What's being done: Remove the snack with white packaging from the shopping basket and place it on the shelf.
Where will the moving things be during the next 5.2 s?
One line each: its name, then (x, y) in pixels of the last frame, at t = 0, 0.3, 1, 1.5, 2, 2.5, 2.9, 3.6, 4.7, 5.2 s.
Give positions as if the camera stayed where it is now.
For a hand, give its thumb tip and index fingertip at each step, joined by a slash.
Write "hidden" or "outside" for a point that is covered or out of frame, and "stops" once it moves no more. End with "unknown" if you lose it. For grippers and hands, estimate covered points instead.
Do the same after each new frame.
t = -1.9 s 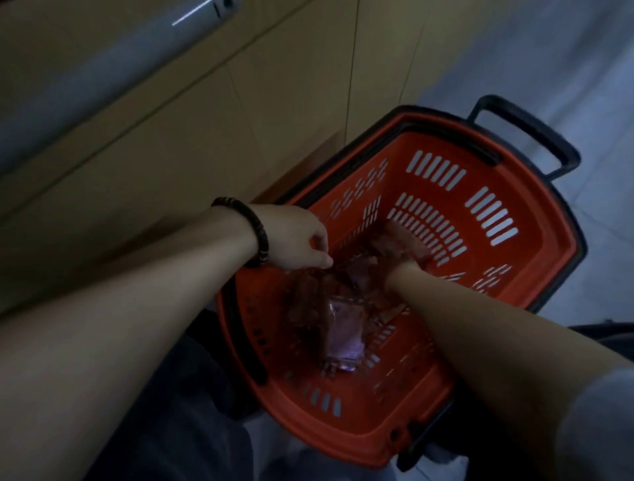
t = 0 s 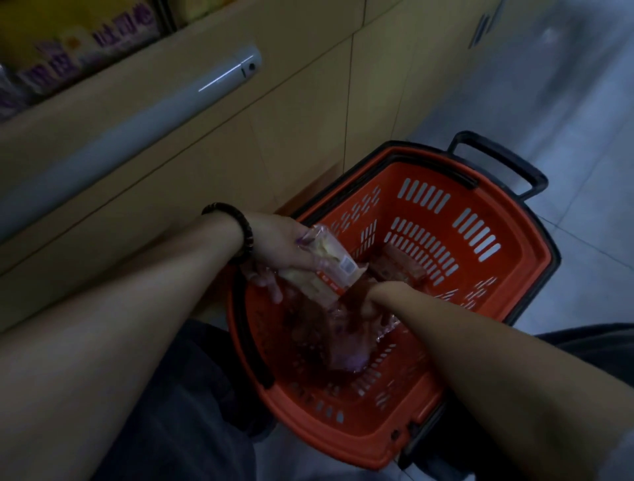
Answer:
white and purple snack packet: (322, 266) (330, 247) (300, 256) (305, 230) (300, 220) (297, 262) (126, 255) hidden hidden hidden
white and purple snack packet: (349, 342) (379, 300) (407, 223) (410, 206) (393, 189) (339, 183) hidden hidden hidden hidden
left hand: (332, 264)/(314, 267) (320, 259)/(316, 251) (298, 239)/(307, 207) (300, 214)/(309, 189) (305, 182)/(305, 157) (308, 191)/(311, 177) outside unknown
right hand: (355, 319)/(363, 320) (389, 268)/(386, 270) (411, 176)/(414, 193) (392, 158)/(385, 187) (397, 158)/(374, 167) (370, 208)/(333, 148) outside unknown

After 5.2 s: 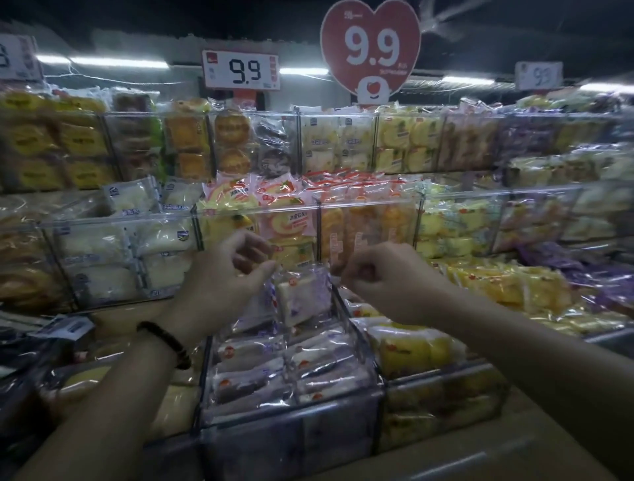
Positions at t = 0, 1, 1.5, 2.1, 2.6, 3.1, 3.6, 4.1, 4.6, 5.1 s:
left hand: (275, 265)/(270, 254) outside outside outside outside outside outside outside outside outside
right hand: (348, 277)/(343, 286) outside outside outside outside outside outside outside outside outside

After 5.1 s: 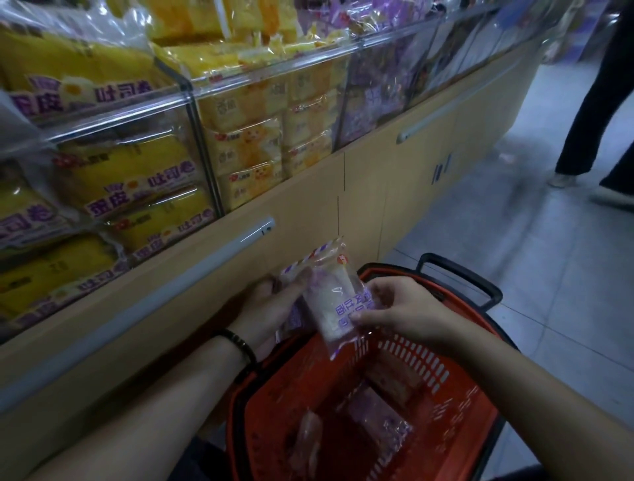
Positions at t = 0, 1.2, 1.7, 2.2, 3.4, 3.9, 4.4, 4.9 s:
white and purple snack packet: (294, 312) (314, 337) (283, 343) outside outside outside outside outside
white and purple snack packet: (335, 300) (380, 298) (350, 314) hidden hidden outside hidden hidden
left hand: (311, 266)/(318, 273) (333, 322)/(330, 310) (278, 351)/(280, 307) unknown
right hand: (351, 318)/(355, 306) (385, 285)/(386, 279) (359, 283)/(357, 278) outside outside outside unknown

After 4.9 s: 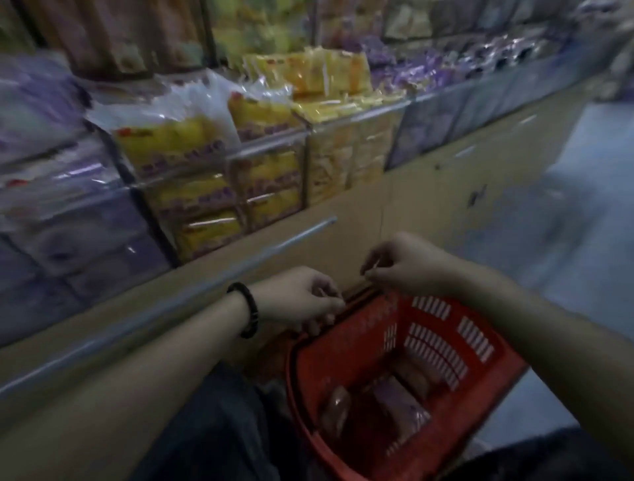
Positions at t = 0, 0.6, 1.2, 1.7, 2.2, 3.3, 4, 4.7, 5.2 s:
white and purple snack packet: (400, 407) (400, 407) (385, 392) (348, 411) (340, 419) (386, 280) (374, 262) (359, 235) (379, 253)
white and purple snack packet: (335, 412) (335, 412) (335, 412) (335, 412) (327, 416) (397, 228) (429, 199) (403, 230) (451, 227)
left hand: (344, 299)/(341, 304) (366, 345)/(363, 353) (368, 352)/(363, 360) (371, 341)/(366, 350) (371, 341)/(364, 348) (383, 276)/(367, 240) (378, 239)/(374, 241) (372, 236)/(376, 228) (375, 236)/(382, 240)
right hand: (363, 270)/(365, 276) (392, 380)/(395, 370) (384, 388)/(393, 374) (331, 391)/(336, 389) (332, 384)/(338, 384) (390, 268)/(384, 259) (439, 225)/(437, 214) (410, 243)/(415, 232) (469, 208)/(453, 206)

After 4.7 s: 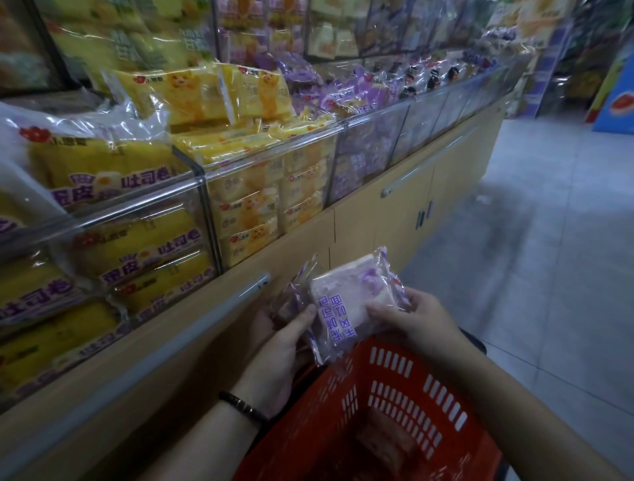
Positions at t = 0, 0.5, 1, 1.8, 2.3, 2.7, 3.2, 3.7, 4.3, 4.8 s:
white and purple snack packet: (300, 307) (328, 327) (325, 336) (280, 370) outside hidden hidden outside hidden hidden
white and purple snack packet: (355, 300) (414, 290) (372, 348) (367, 334) hidden hidden hidden outside hidden hidden
left hand: (317, 307)/(321, 292) (320, 305)/(331, 305) (346, 325)/(352, 320) (278, 363)/(283, 330) unknown
right hand: (366, 309)/(370, 289) (430, 259)/(410, 255) (362, 296)/(371, 300) (385, 341)/(373, 306) (179, 185)/(133, 166) unknown

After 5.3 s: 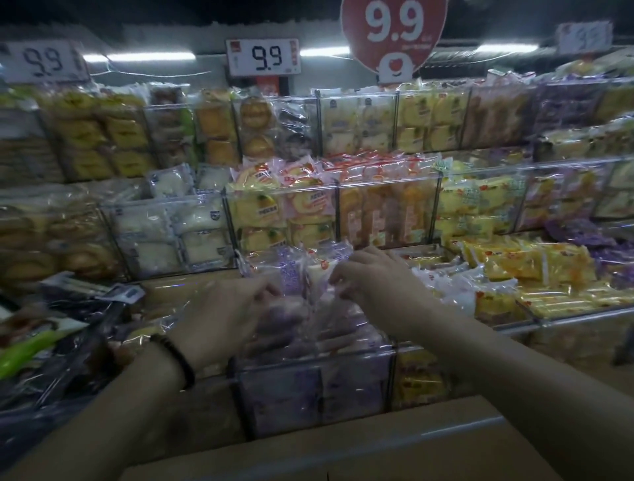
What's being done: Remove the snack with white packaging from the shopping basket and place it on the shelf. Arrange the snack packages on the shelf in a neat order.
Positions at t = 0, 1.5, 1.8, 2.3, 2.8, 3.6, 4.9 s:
white and purple snack packet: (277, 315) (271, 303) stops
white and purple snack packet: outside outside outside outside outside outside (572, 442)
left hand: (268, 309)/(278, 293) (441, 356)/(437, 350) outside outside outside outside (527, 436)/(526, 434)
right hand: (345, 290)/(326, 276) (427, 306)/(433, 313) outside outside outside outside outside/(533, 463)

